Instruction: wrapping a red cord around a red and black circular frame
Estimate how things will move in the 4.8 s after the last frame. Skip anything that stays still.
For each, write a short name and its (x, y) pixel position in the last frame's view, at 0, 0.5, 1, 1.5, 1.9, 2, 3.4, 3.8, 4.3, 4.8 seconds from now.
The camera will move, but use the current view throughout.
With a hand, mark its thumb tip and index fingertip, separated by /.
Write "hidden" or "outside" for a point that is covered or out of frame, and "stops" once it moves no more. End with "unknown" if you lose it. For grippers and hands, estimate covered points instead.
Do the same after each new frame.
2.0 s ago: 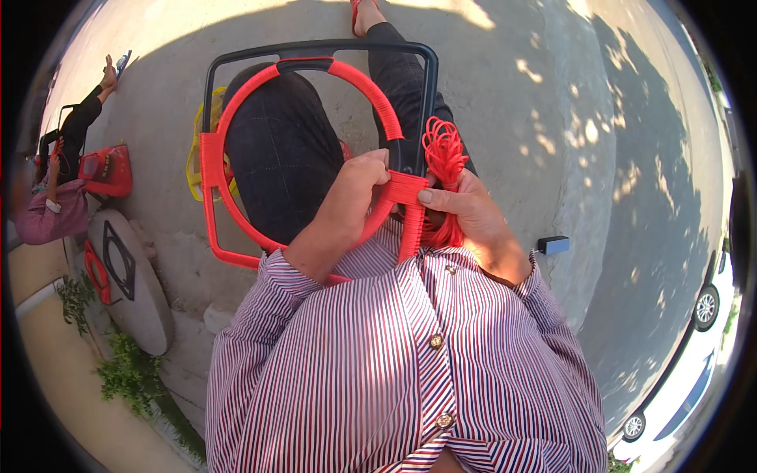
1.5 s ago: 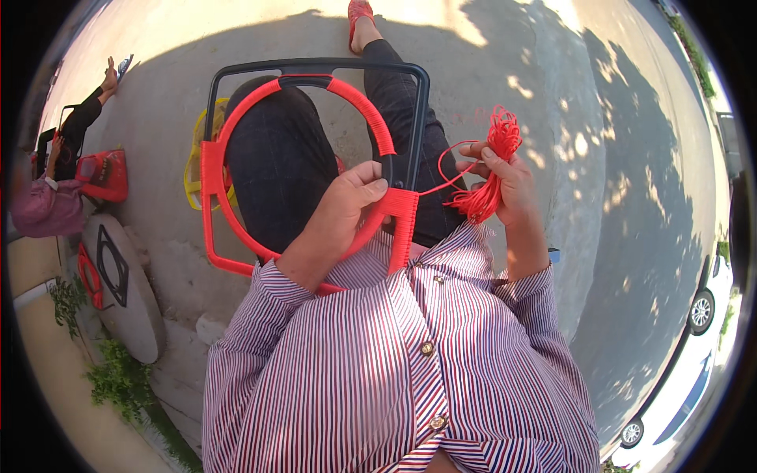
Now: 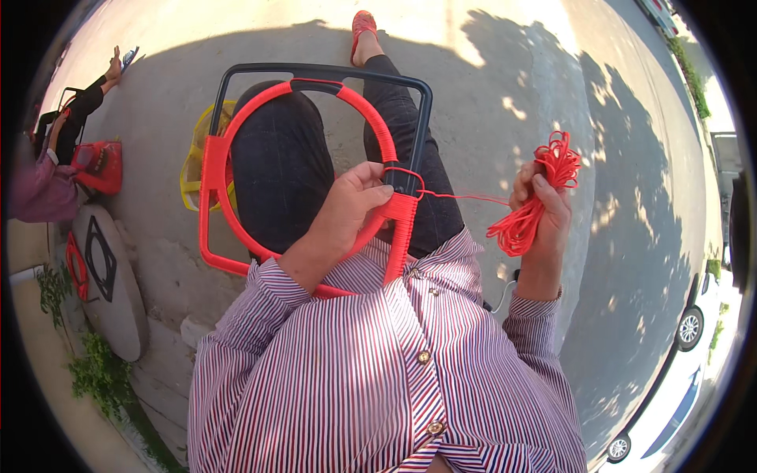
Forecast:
bundle of red cord: (538, 195) (517, 195) (500, 229) (376, 179) (429, 173) (480, 195) (505, 232) (389, 155) (375, 157) (609, 221)
left hand: (387, 187)/(397, 175) (383, 185)/(387, 183) (376, 166)/(391, 169) (346, 162)/(358, 167) (340, 161)/(361, 169) (344, 157)/(363, 163) (365, 182)/(385, 173) (349, 156)/(358, 139) (381, 180)/(386, 169) (376, 175)/(387, 159)
right hand: (531, 180)/(527, 163) (519, 184)/(515, 181) (511, 239)/(500, 208) (415, 178)/(424, 138) (465, 176)/(463, 159) (492, 192)/(488, 183) (496, 222)/(497, 228) (419, 166)/(407, 142) (403, 196)/(404, 172) (621, 211)/(616, 207)

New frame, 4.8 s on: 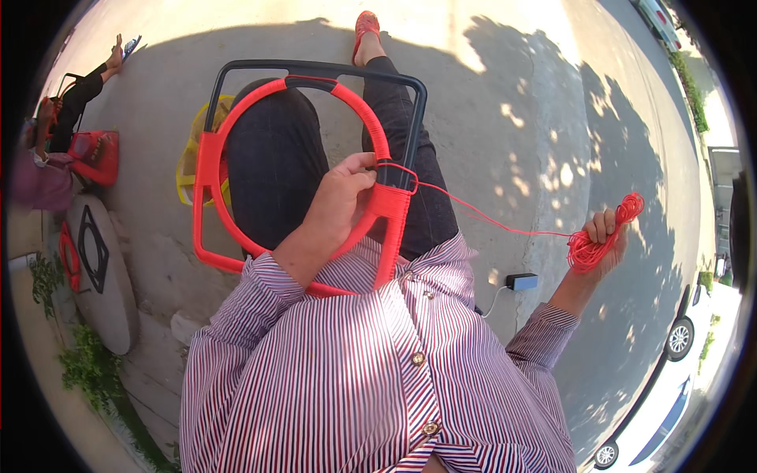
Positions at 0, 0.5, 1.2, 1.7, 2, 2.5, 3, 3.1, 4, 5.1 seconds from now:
bundle of red cord: (604, 233) (485, 185) (423, 199) (387, 178) (548, 197) (462, 192) (466, 218) (478, 197) (375, 150) (491, 194)
left hand: (376, 176)/(388, 160) (384, 185)/(388, 178) (366, 164)/(386, 174) (369, 180)/(377, 181) (360, 160)/(374, 158) (373, 179)/(398, 173) (367, 186)/(390, 180) (371, 182)/(393, 180) (380, 186)/(389, 173) (384, 185)/(388, 170)
right hand: (617, 224)/(612, 220) (463, 191)/(464, 172) (412, 193)/(406, 170) (405, 201)/(399, 173) (573, 192)/(559, 174) (447, 187)/(446, 190) (455, 213)/(455, 213) (469, 182)/(471, 169) (413, 190)/(414, 170) (491, 185)/(488, 177)

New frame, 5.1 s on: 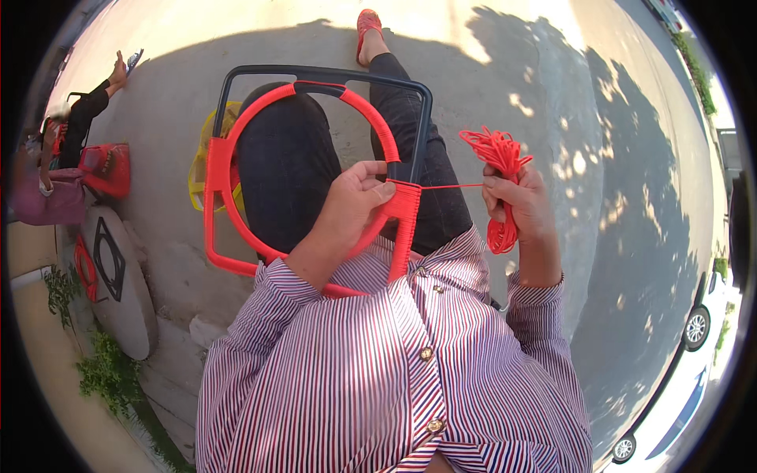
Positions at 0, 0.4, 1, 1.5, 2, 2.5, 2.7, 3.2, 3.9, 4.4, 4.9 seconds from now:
red and black circular frame: (315, 180) (314, 177) (314, 178) (314, 178) (314, 176) (313, 181) (314, 174) (292, 166) (307, 151) (312, 163) (311, 177)
bundle of red cord: (500, 187) (603, 209) (384, 167) (483, 193) (482, 180) (517, 204) (503, 216) (419, 128) (350, 143) (532, 252) (452, 197)
left hand: (392, 182)/(395, 167) (388, 168)/(401, 161) (356, 158)/(365, 159) (358, 153)/(371, 147) (374, 156)/(403, 155) (382, 180)/(400, 172) (378, 175)/(399, 160) (328, 154)/(339, 141) (365, 167)/(375, 165) (375, 168)/(384, 155) (388, 177)/(391, 168)
right hand: (499, 177)/(496, 170) (619, 203)/(608, 176) (425, 171)/(429, 139) (496, 187)/(494, 181) (484, 177)/(475, 163) (508, 203)/(512, 214) (492, 216)/(496, 223) (433, 153)/(435, 131) (384, 179)/(387, 167) (567, 234)/(552, 221) (451, 183)/(450, 178)

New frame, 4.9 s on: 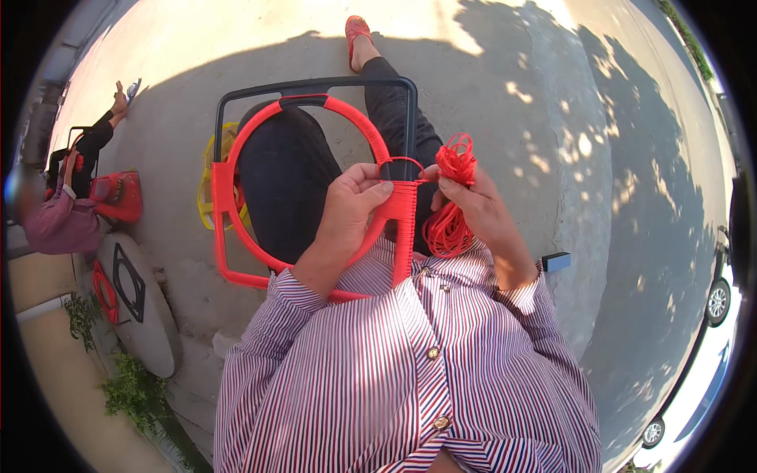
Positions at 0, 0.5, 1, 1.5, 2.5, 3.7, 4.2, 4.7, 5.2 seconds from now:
bundle of red cord: (453, 195) (579, 169) (432, 227) (372, 170) (447, 190) (488, 149) (390, 145) (445, 178) (536, 190)
left hand: (387, 181)/(389, 172) (384, 176)/(387, 164) (383, 174)/(392, 165) (360, 166)/(370, 164) (379, 174)/(402, 159) (369, 176)/(389, 164) (376, 183)/(374, 161) (380, 187)/(388, 172) (381, 185)/(389, 174)
right hand: (450, 181)/(449, 176) (587, 154)/(581, 149) (444, 231)/(430, 208) (408, 172)/(403, 132) (441, 181)/(435, 178) (482, 154)/(479, 135) (428, 176)/(435, 155) (469, 186)/(457, 175) (565, 177)/(543, 160)

